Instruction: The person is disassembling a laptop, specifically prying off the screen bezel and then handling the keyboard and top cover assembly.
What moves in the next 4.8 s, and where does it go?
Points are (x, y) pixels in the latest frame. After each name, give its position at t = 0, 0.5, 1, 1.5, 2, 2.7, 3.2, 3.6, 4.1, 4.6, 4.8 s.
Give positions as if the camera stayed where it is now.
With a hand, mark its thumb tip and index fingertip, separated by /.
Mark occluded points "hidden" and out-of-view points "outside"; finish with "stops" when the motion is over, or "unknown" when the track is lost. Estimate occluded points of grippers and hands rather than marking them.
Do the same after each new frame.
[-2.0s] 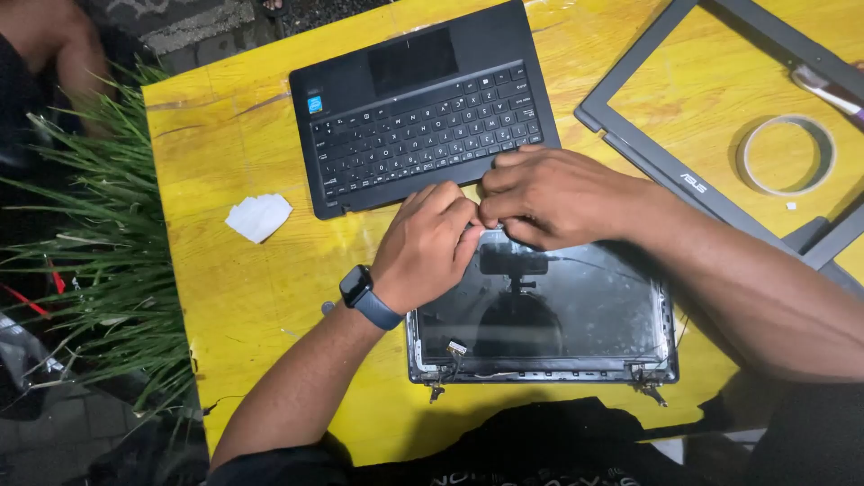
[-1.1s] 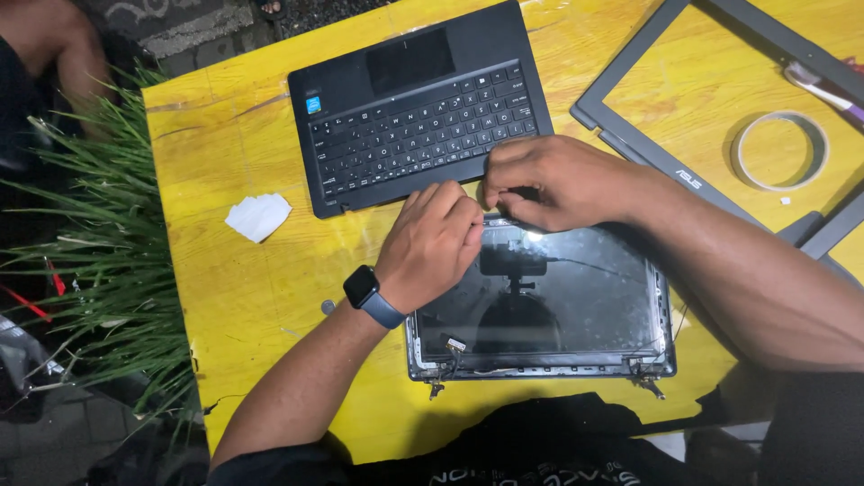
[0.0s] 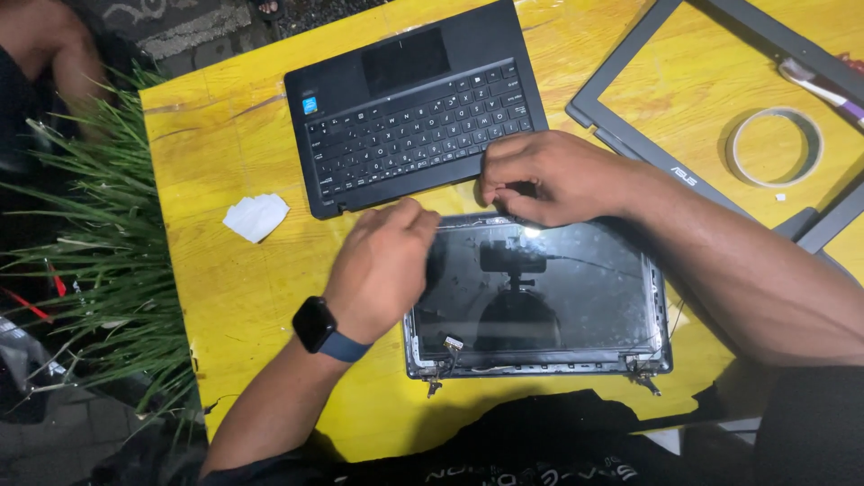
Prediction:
gray ASUS screen bezel: (683, 175) (683, 175) (683, 175) (683, 175) (683, 175) (683, 175) (683, 175) (683, 175) (687, 201) (629, 287) (600, 303)
left hand: (421, 235)/(437, 222) (380, 267)/(400, 248) (486, 308)/(477, 232) (477, 350)/(478, 303) (465, 406)/(460, 388) (453, 403)/(461, 395) (451, 417)/(466, 408) (453, 440)/(479, 425) (428, 443)/(468, 434) (419, 438)/(432, 437) (423, 431)/(426, 397)
right hand: (497, 194)/(487, 205) (492, 220)/(484, 229) (628, 161)/(599, 164) (593, 213)/(570, 193) (698, 363)/(686, 346) (678, 476)/(669, 446) (786, 448)/(764, 403) (713, 344)/(743, 300) (758, 284)/(750, 239) (734, 334)/(723, 298) (712, 339)/(695, 301)

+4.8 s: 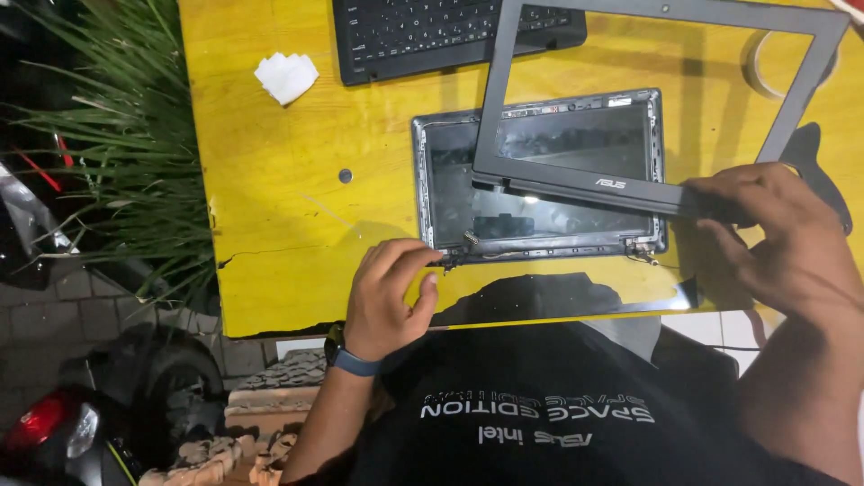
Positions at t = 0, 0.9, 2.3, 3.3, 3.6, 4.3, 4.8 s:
gray ASUS screen bezel: (610, 184) (546, 219) (547, 227) (545, 227) (546, 227) (541, 239) (534, 242)
left hand: (433, 279)/(438, 255) (449, 299)/(463, 287) (463, 296)/(458, 282) (424, 258)/(434, 241) (430, 251)/(459, 229) (427, 264)/(455, 249) (425, 267)/(447, 252)
right hand: (705, 225)/(697, 188) (646, 241)/(621, 205) (644, 243)/(621, 215) (648, 250)/(622, 216) (652, 252)/(623, 213) (637, 256)/(617, 225) (648, 260)/(633, 220)

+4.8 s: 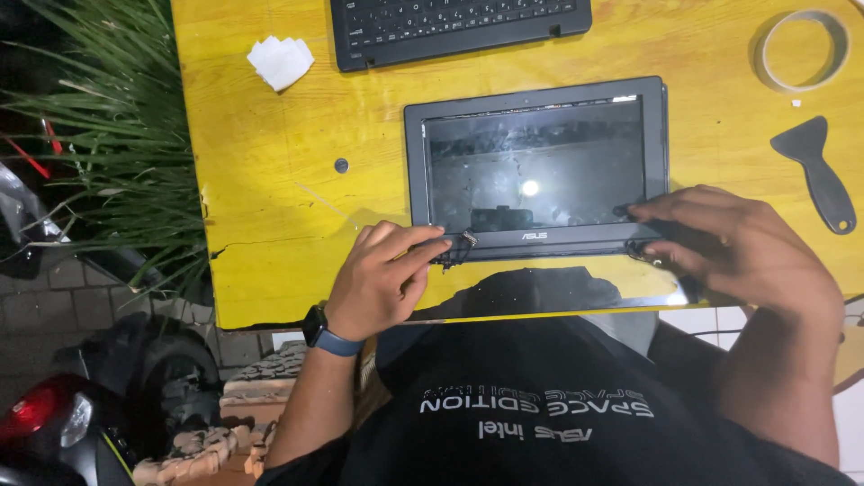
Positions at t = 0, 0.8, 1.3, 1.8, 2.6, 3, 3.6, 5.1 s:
gray ASUS screen bezel: (535, 236) (542, 234) (549, 236) (553, 236) (553, 239) (549, 238) (536, 238) (534, 237)
left hand: (424, 261)/(446, 246) (431, 261)/(450, 244) (439, 265)/(455, 247) (442, 264)/(460, 248) (447, 263)/(461, 244) (441, 259)/(458, 242) (430, 253)/(444, 237) (440, 273)/(438, 270)
right hand: (651, 256)/(636, 215) (680, 245)/(650, 210) (681, 261)/(664, 215) (670, 270)/(661, 222) (666, 273)/(657, 227) (674, 265)/(662, 231) (669, 274)/(650, 234) (666, 256)/(654, 223)

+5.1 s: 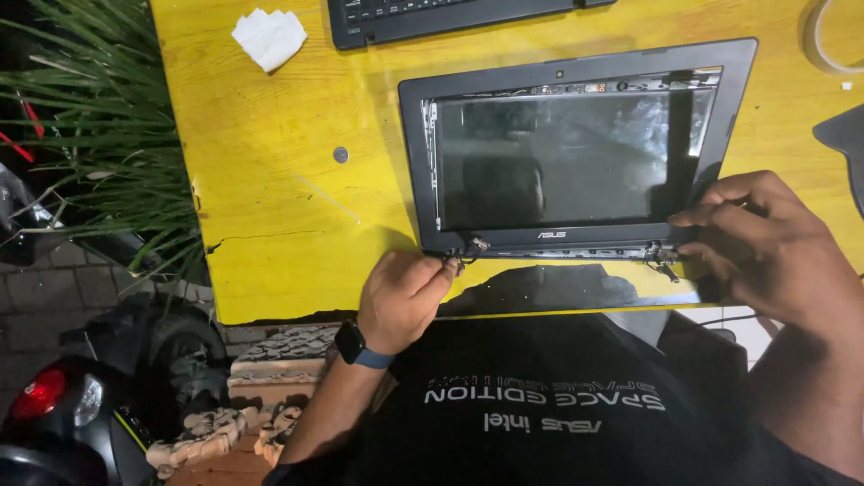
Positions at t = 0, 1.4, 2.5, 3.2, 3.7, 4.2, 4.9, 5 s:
left hand: (450, 271)/(448, 269) (465, 272)/(459, 246) (452, 254)/(453, 251) (399, 236)/(410, 215) (440, 269)/(431, 227) (444, 266)/(441, 239) (450, 267)/(458, 249) (449, 266)/(459, 249)
right hand: (691, 254)/(681, 220) (689, 266)/(673, 229) (691, 257)/(680, 210) (698, 231)/(704, 203) (677, 234)/(697, 210) (674, 242)/(705, 220) (668, 222)/(700, 190) (669, 222)/(696, 213)

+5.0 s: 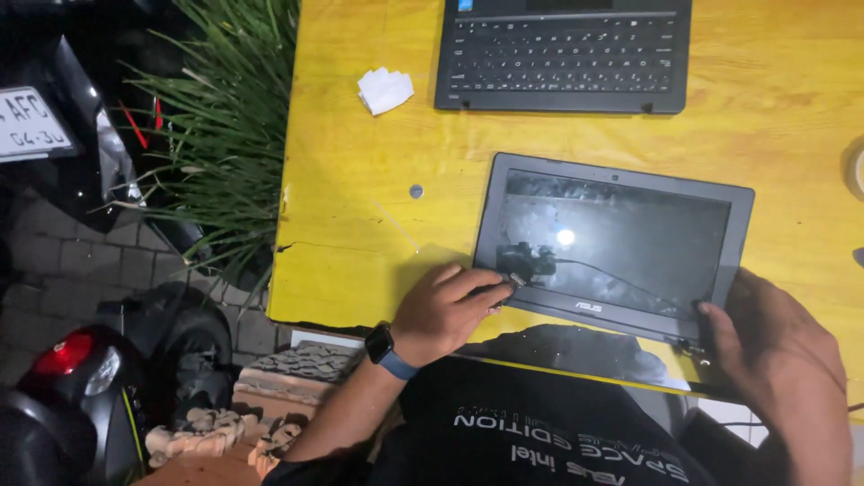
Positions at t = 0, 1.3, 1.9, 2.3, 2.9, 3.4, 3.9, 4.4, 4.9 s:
gray ASUS screen bezel: (587, 308) (708, 327) stops
left hand: (497, 302)/(509, 288) (615, 357)/(626, 321) (657, 333)/(673, 322) (654, 337)/(673, 324) (656, 343)/(670, 326) (656, 338)/(667, 326) (664, 339)/(672, 329) (655, 335)/(670, 333) (657, 344)/(665, 340)
right hand: (707, 306)/(734, 304) (720, 396)/(720, 351) (707, 398)/(707, 384) (752, 345)/(764, 346) (770, 372)/(791, 376) (799, 436)/(806, 406) (720, 389)/(738, 380) (718, 361)/(723, 352) (721, 365)/(728, 354)

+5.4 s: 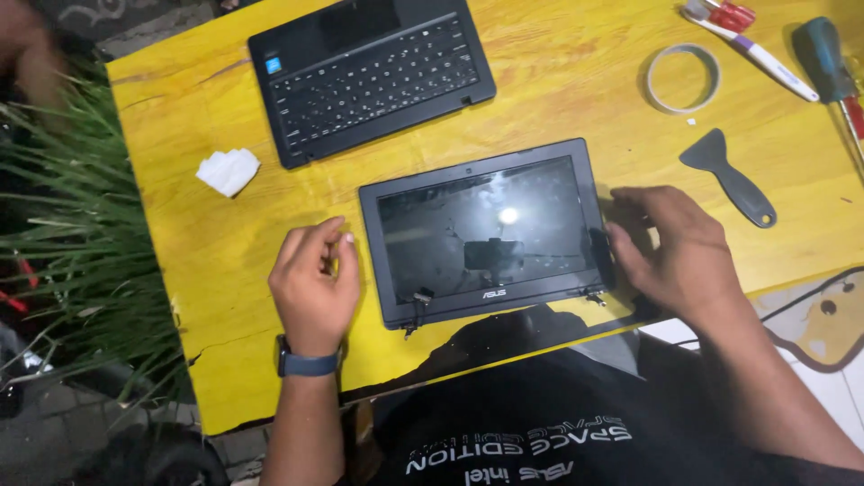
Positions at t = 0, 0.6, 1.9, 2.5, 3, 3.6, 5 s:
gray ASUS screen bezel: (494, 293) (497, 289) (504, 265) (503, 228) (507, 220) (498, 227) (477, 213)
laptop lid with LCD panel: (483, 231) (481, 222) (490, 197) (495, 150) (501, 145) (491, 149) (457, 125)
left hand: (342, 237)/(342, 220) (367, 244)/(342, 210) (377, 235)/(380, 252) (379, 222)/(353, 174) (389, 233)/(385, 185) (398, 240)/(390, 192) (397, 233)/(351, 182)
right hand: (612, 231)/(618, 198) (593, 173)/(594, 163) (618, 150)/(614, 139) (626, 147)/(611, 126) (627, 142)/(615, 122) (617, 146)/(604, 122) (624, 170)/(581, 154)

